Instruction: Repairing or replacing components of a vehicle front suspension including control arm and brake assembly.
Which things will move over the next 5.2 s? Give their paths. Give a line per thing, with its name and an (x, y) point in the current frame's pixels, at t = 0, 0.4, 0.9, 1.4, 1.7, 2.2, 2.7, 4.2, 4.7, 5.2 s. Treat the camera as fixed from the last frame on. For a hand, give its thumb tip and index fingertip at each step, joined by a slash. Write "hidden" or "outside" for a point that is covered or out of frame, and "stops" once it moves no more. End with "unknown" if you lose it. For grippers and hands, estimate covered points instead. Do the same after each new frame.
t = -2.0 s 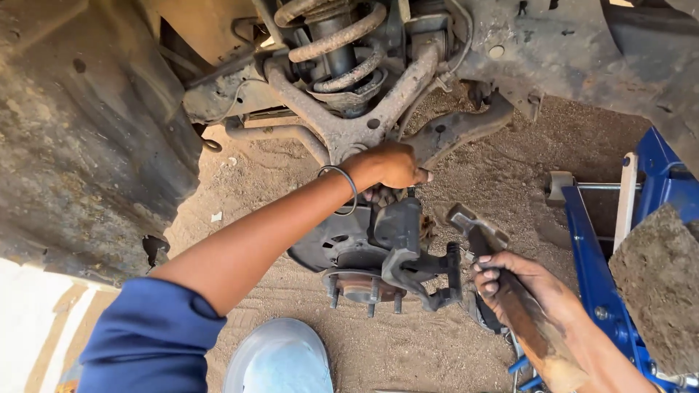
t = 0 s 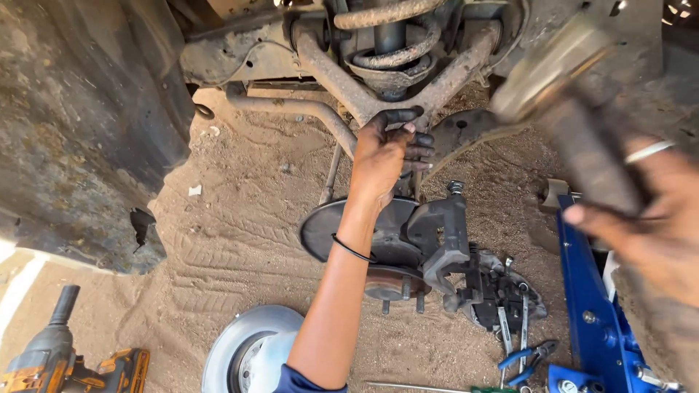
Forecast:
wooden-handled sledge hammer: (595, 164) (541, 218) (536, 282) (528, 272) (520, 286) (538, 293) (528, 288) (558, 224) (655, 174) (619, 218)
metal caliper guide pin: (455, 188) (455, 188) (449, 185) (453, 190) (452, 190) (451, 190) (450, 187) (460, 174) (457, 182) (457, 182)
left hand: (412, 124)/(419, 112) (413, 126)/(417, 116) (449, 169)/(444, 172) (468, 175)/(441, 174) (466, 186)/(435, 181) (467, 177)/(441, 167) (449, 172)/(429, 165) (451, 171)/(439, 160) (431, 151)/(437, 140) (428, 132)/(428, 135)
right hand: (634, 197)/(645, 179) (518, 247)/(551, 176) (516, 260)/(519, 260) (504, 258)/(516, 261) (495, 265)/(504, 262) (517, 265)/(518, 267) (509, 267)/(503, 266) (523, 259)/(578, 192) (614, 277)/(612, 278) (531, 251)/(552, 189)

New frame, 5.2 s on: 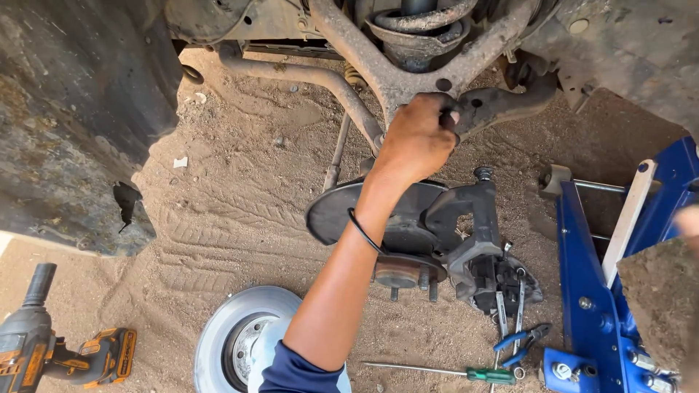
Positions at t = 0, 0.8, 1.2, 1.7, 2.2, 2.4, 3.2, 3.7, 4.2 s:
wooden-handled sledge hammer: (622, 218) (564, 283) (562, 265) (551, 272) (576, 252) (608, 243) (671, 348) (605, 242) (568, 280)
left hand: (455, 116)/(452, 120) (487, 158)/(480, 141) (495, 171)/(476, 144) (484, 150)/(475, 127) (492, 166)/(470, 142) (502, 146)/(476, 129) (458, 76)/(454, 67) (475, 94)/(463, 90) (493, 152)/(471, 143)
right hand: (558, 247)/(583, 184) (573, 263)/(538, 254) (557, 252)/(544, 244) (534, 258)/(532, 245) (547, 252)/(570, 201) (578, 257)/(626, 194) (679, 270)/(694, 266) (578, 241)/(596, 200) (558, 252)/(540, 253)

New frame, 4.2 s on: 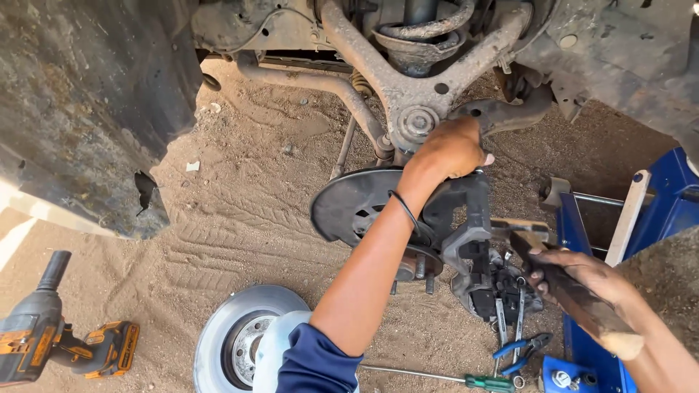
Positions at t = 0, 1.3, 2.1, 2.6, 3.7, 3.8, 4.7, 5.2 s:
wooden-handled sledge hammer: (562, 284) (531, 295) (587, 271) (568, 289) (547, 288) (551, 285) (623, 162) (613, 176)
steering knuckle with hub, dust shield and caliper bracket: (404, 218) (404, 227) (419, 225) (408, 226) (422, 229) (424, 226) (429, 215) (429, 215)
metal caliper guide pin: (479, 170) hidden (480, 167) hidden hidden hidden (518, 162) (518, 162)
left hand: (489, 159)/(468, 151) (477, 173)/(454, 164) (488, 152)/(473, 153) (497, 161)/(470, 160) (504, 163)/(484, 142) (503, 158)/(485, 139) (355, 39)/(361, 29) (345, 58)/(345, 46)
right hand: (553, 257)/(536, 259) (510, 271)/(504, 277) (561, 260)/(581, 227) (537, 266)/(549, 224) (521, 272)/(526, 233) (524, 270)/(534, 229) (631, 179)/(637, 158) (625, 193)/(628, 149)

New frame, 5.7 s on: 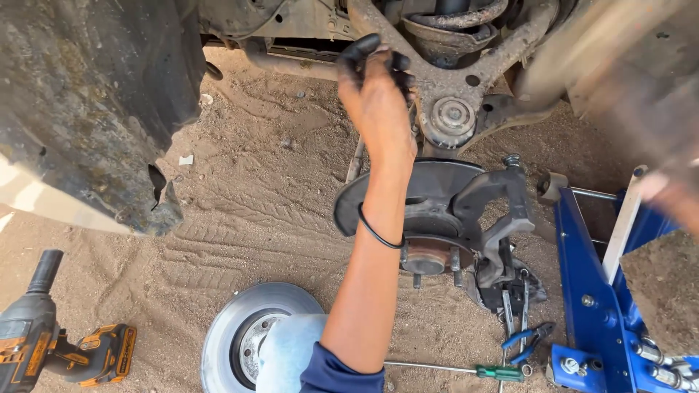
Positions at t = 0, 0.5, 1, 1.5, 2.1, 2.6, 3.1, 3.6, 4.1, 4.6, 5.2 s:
wooden-handled sledge hammer: (594, 218) (586, 256) (578, 259) (558, 260) (530, 269) (529, 268) (529, 264) (608, 252) (570, 253) (602, 248) (615, 243)
steering knuckle with hub, dust shield and caliper bracket: (430, 212) (420, 211) (427, 206) (431, 214) (465, 211) (456, 210) (461, 210) stops
metal caliper guide pin: (512, 162) (503, 160) (492, 159) hidden hidden hidden (516, 156) (551, 154) stops
left hand: (382, 52)/(379, 39) (512, 144)/(493, 140) (515, 153)/(477, 149) (505, 162)/(458, 159) (511, 167)/(482, 161) (495, 166)/(468, 159) (494, 156)/(475, 157) (511, 107)/(491, 107) (471, 59)/(476, 60) (452, 51)/(457, 50) (438, 40)/(441, 38)

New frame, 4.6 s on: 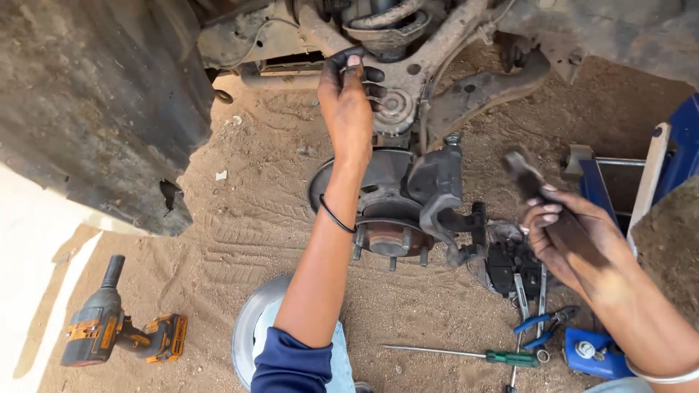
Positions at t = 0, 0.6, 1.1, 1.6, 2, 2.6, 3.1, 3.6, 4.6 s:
wooden-handled sledge hammer: (562, 224) (577, 216) (557, 232) (618, 167) (539, 195) (557, 232) (545, 233) (530, 226) (520, 239)
left hand: (350, 59)/(359, 56) (331, 53)/(337, 50) (366, 60)/(364, 52) (361, 59)/(360, 44) (349, 57)/(347, 40) (481, 120)/(456, 126) (484, 130)/(453, 139) (407, 38)/(407, 39) (333, 40)/(328, 29)
right hand: (551, 190)/(531, 195) (568, 193)/(561, 188) (544, 201)/(537, 209) (589, 190)/(609, 193) (546, 211)/(581, 123) (540, 229)/(556, 217) (519, 217)/(525, 219) (515, 213)/(503, 226) (539, 204)/(506, 217)

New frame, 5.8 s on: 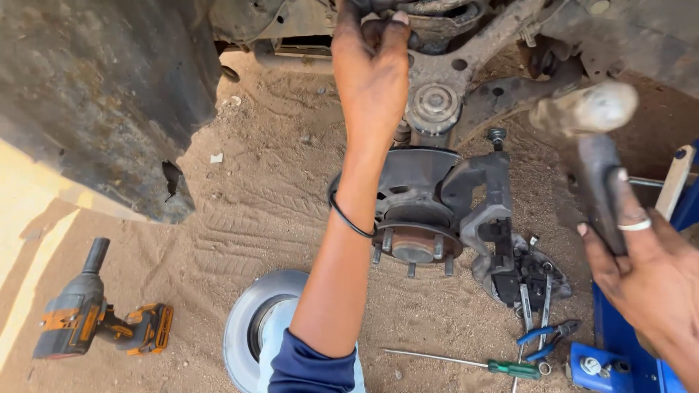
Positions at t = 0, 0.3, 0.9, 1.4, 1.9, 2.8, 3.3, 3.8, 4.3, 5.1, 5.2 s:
wooden-handled sledge hammer: (606, 191) (630, 193) (545, 337) (501, 335) stops
metal caliper guide pin: (497, 135) (502, 138) (497, 124) (541, 68) (473, 109) (545, 252) (563, 286) hidden hidden hidden hidden
left hand: (400, 16)/(387, 3) (515, 115)/(496, 108) (514, 103)/(506, 96) (548, 23)/(531, 12) (513, 62)/(495, 51) unknown
right hand: (589, 232)/(614, 172) (596, 224)/(650, 163) (514, 311)/(527, 310) (513, 321)/(531, 324) (555, 19)/(546, 19) (636, 84)/(643, 95) (562, 242)/(576, 244) (512, 236)/(521, 233) (524, 245)/(523, 246) (513, 249)/(508, 240) (510, 254)/(505, 246)

